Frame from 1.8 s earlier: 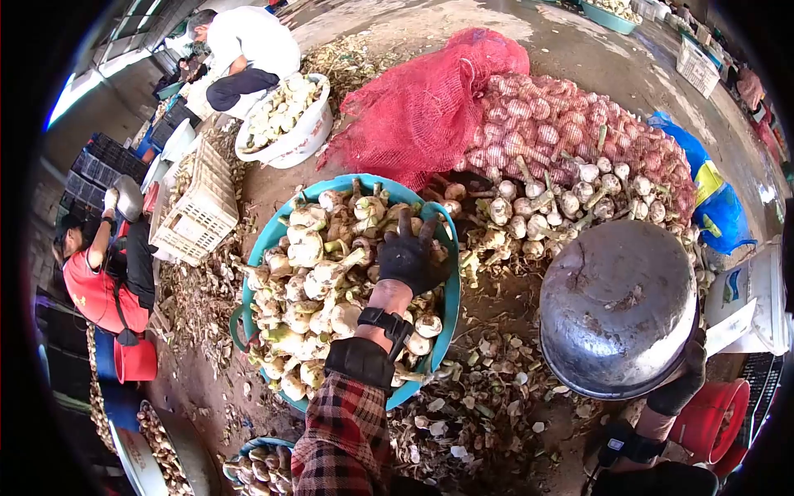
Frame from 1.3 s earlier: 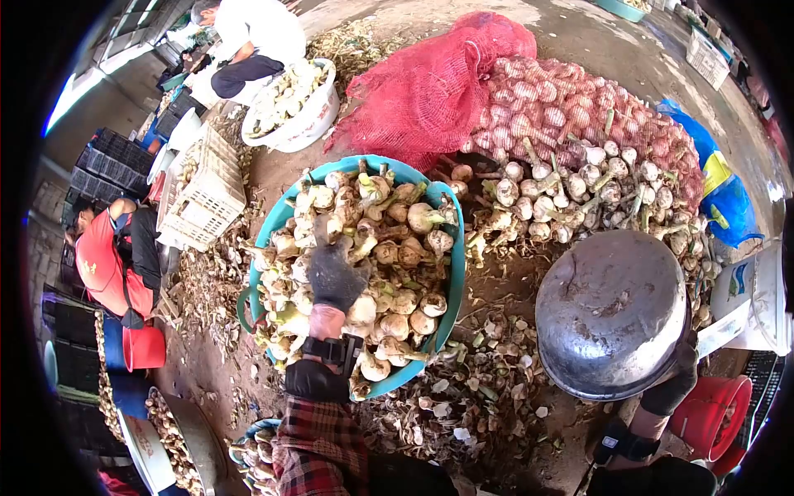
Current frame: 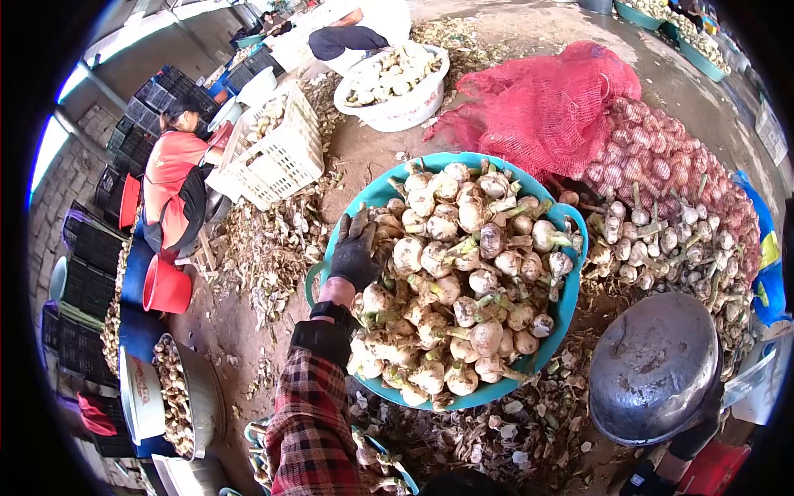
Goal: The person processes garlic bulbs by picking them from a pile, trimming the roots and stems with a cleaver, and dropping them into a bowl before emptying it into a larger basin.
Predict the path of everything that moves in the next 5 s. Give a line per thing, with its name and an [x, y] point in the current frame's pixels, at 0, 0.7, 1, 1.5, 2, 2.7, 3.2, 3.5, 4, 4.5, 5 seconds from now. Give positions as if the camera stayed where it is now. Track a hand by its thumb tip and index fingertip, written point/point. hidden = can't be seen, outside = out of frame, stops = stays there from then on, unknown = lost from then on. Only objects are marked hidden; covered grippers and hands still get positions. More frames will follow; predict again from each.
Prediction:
round metal bowl: [654, 368] [671, 375] [711, 368] [615, 453] stops
steel cleaver: [748, 376] [754, 385] hidden [752, 369] [748, 394] [700, 389] [692, 391] [686, 405] [685, 407] [688, 407] [711, 362]
small garlic bulb with stem: hidden hidden [622, 342] [622, 342] [622, 342] [626, 342] [689, 369] [693, 394] [709, 414] [732, 404] [734, 432]
left hand: [381, 251]/[376, 223] [404, 208]/[396, 188] [390, 209]/[378, 186] [607, 372]/[606, 347] [596, 397]/[584, 381] [631, 335]/[614, 325] [685, 383]/[683, 357] [675, 416]/[689, 398] [699, 430]/[703, 403] [719, 414]/[717, 402] [699, 405]/[695, 394]
right hand: [713, 403]/[716, 376] [728, 403]/[730, 373] [749, 394]/[758, 377] [723, 420]/[727, 411] [743, 427]/[746, 422] [697, 414]/[698, 412] [692, 416]/[696, 411] [689, 429]/[699, 414] [682, 426]/[686, 426] [683, 423]/[686, 423] [708, 389]/[713, 388]

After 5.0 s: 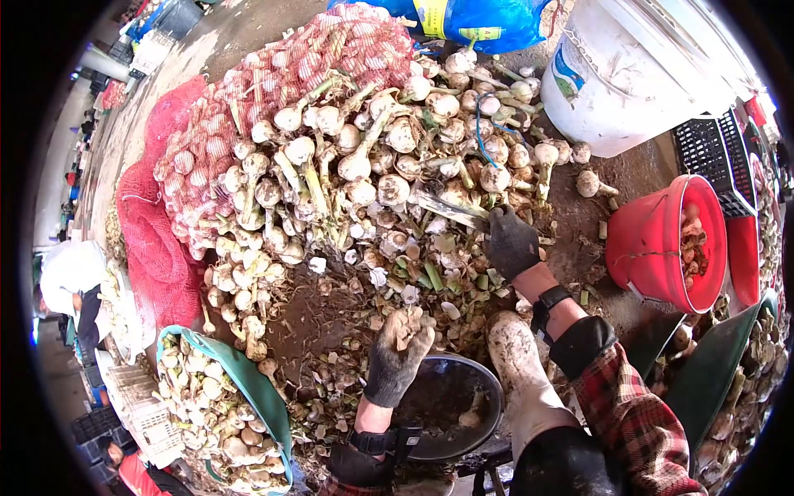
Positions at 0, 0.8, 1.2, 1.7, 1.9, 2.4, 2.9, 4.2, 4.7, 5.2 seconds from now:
steel cleaver: [449, 210] [434, 353] [451, 362] [494, 287] [454, 352] [486, 292] [494, 271] [472, 306] [483, 289] [470, 309]
large garlic bulb with stem: [407, 327] [430, 311] [440, 329] [444, 365] [431, 332] [404, 320] [460, 402] [456, 419] stops
white garlic bulb with stem: hidden hidden hidden hidden hidden hidden hidden [467, 359] [409, 323] [480, 371]
left hand: [430, 330]/[420, 312] [443, 364]/[438, 337] [463, 374]/[461, 352] [474, 380]/[459, 343] [468, 373]/[462, 348] [426, 336]/[414, 308] [471, 429]/[471, 367] [497, 374]/[482, 344] [448, 323]/[416, 307] [491, 386]/[508, 357]
right hand: [487, 233]/[495, 222] [485, 357]/[493, 327] [489, 349]/[497, 326] [512, 312]/[515, 298] [497, 351]/[498, 327] [505, 325]/[505, 315] [500, 298]/[509, 294] [505, 322]/[512, 308] [499, 323]/[500, 312] [493, 334]/[499, 324]

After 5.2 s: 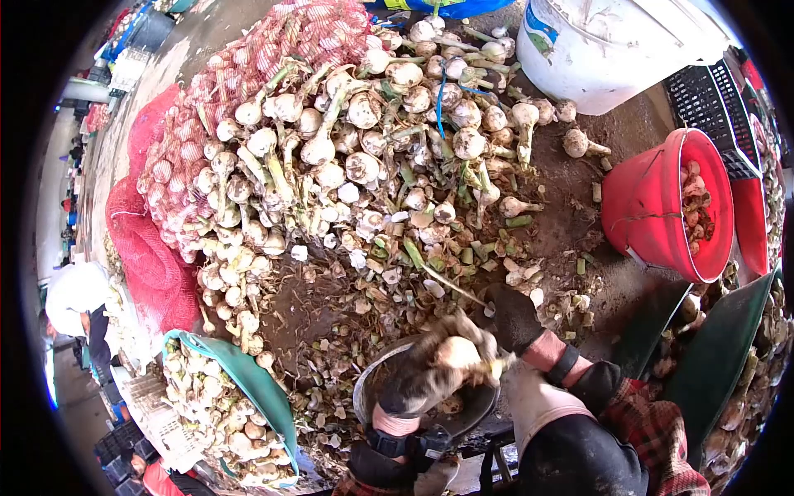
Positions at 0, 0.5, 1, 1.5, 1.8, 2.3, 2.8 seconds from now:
steel cleaver: [452, 286] [478, 258] [499, 240] [441, 301] [433, 303] [482, 262] [478, 269]
garlic bulb with green stem: hidden hidden [433, 235] [430, 271] [436, 277] [452, 305] [424, 279]
left hand: [454, 377]/[479, 342] [441, 243]/[415, 222] [444, 245]/[413, 216] [455, 309]/[451, 280] [448, 311]/[450, 289] [479, 323]/[461, 291] [446, 279]/[425, 258]
right hand: [478, 312]/[484, 300] [493, 288]/[500, 276] [503, 277]/[513, 278] [486, 312]/[491, 288] [486, 319]/[492, 290] [510, 283]/[519, 273] [486, 288]/[491, 282]

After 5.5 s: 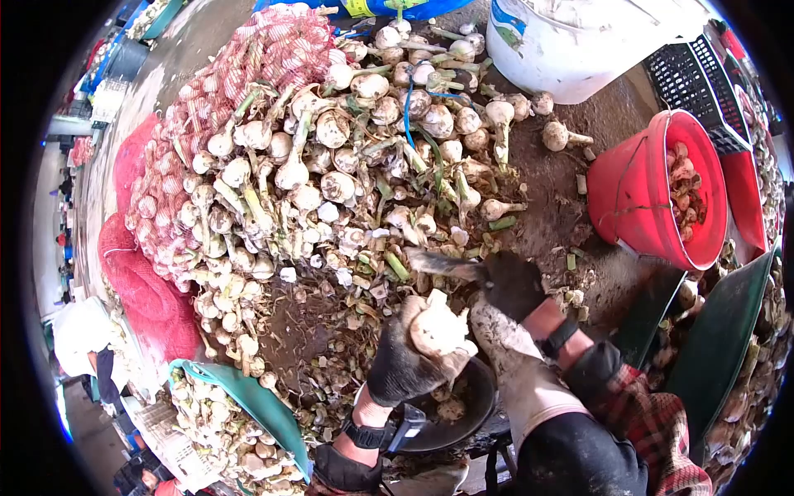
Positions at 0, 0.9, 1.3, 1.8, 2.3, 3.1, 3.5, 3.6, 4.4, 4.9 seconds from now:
steel cleaver: [444, 265] [439, 304] [459, 274] [424, 227] [383, 99] [333, 91] [334, 211] [349, 247] [428, 241] [465, 259]
large garlic bulb with stem: [438, 330] [433, 397] [465, 378] stops
left hand: [461, 350]/[452, 316] [422, 439]/[457, 374] [262, 173]/[220, 152] [286, 236]/[264, 206] [281, 163]/[250, 155] [309, 208]/[299, 213] [346, 273]/[332, 240] [362, 298]/[348, 266] [329, 212]/[308, 223] [277, 300]/[281, 268]
right hand: [483, 285]/[493, 274] [468, 318]/[472, 301] [468, 291]/[473, 283] [437, 253]/[446, 251] [394, 129]/[397, 119] [350, 115]/[355, 102] [376, 227]/[375, 207] [395, 252]/[393, 238] [454, 275]/[443, 250] [475, 294]/[480, 281]

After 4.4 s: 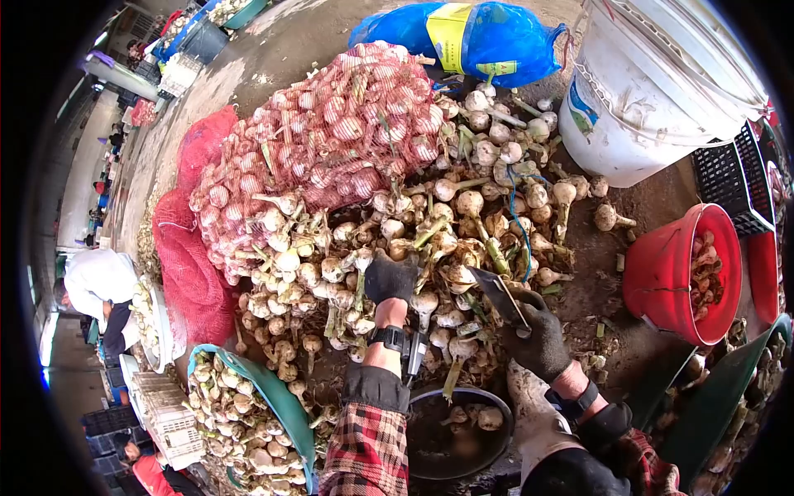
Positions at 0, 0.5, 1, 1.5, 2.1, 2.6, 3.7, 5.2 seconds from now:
steel cleaver: [498, 296] [524, 315] [437, 391] [456, 401] [512, 345] [491, 350] [455, 383] [510, 343]
garlic bulb with green stem: hidden [381, 314] [444, 351] [455, 381] [425, 377] [456, 393] [479, 435] hidden
garlic bulb with thick stem: hidden hidden [426, 308] [426, 308] [426, 308] [426, 308] [459, 346] [472, 449]
left hand: [409, 253]/[386, 258] [367, 322]/[369, 294] [445, 387]/[443, 362] [473, 419]/[467, 391] [453, 393]/[423, 367] [449, 414]/[462, 385] [463, 389]/[462, 369] [466, 429]/[491, 404]
right hand: [512, 327]/[508, 306] [526, 345]/[532, 335] [483, 391]/[495, 374] [498, 374]/[508, 363] [518, 365]/[523, 358] [495, 380]/[503, 365] [501, 386]/[511, 369] [520, 365]/[521, 360]

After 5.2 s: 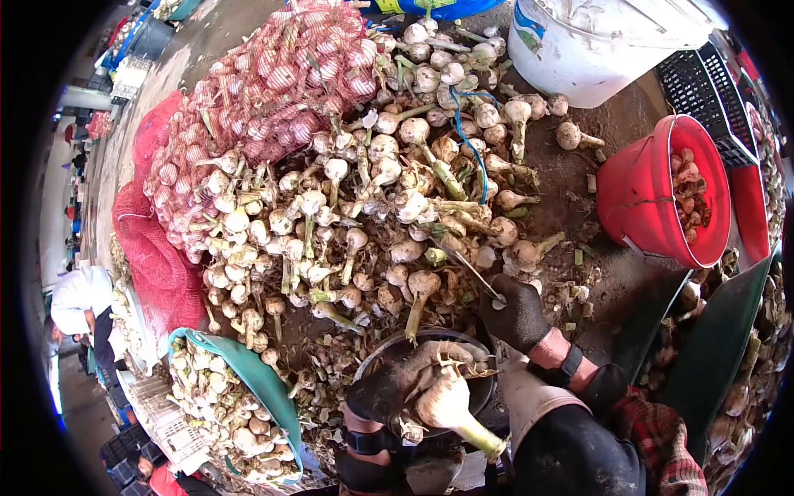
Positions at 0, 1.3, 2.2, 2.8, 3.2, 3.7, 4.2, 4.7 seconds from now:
steel cleaver: [473, 272] [439, 286] [455, 278] [465, 268] [432, 321] [427, 351] [425, 343] [449, 275]
garlic bulb with long stem: [423, 284] [434, 331] [443, 380] stops
garlic bulb with long green stem: hidden hidden [392, 297] [381, 266] [392, 314] [424, 319] [427, 312] [372, 299]
left hand: [427, 374]/[459, 343] [461, 359]/[441, 316] [408, 309]/[399, 275] [376, 268]/[375, 255] [420, 338]/[407, 305] [436, 363]/[427, 325] [444, 355]/[442, 329] [394, 308]/[370, 280]
right hand: [487, 296]/[488, 290] [482, 304]/[487, 290] [474, 307]/[479, 304] [477, 303]/[483, 298] [463, 333]/[474, 312] [470, 328]/[477, 309] [471, 338]/[474, 312] [467, 304]/[471, 299]

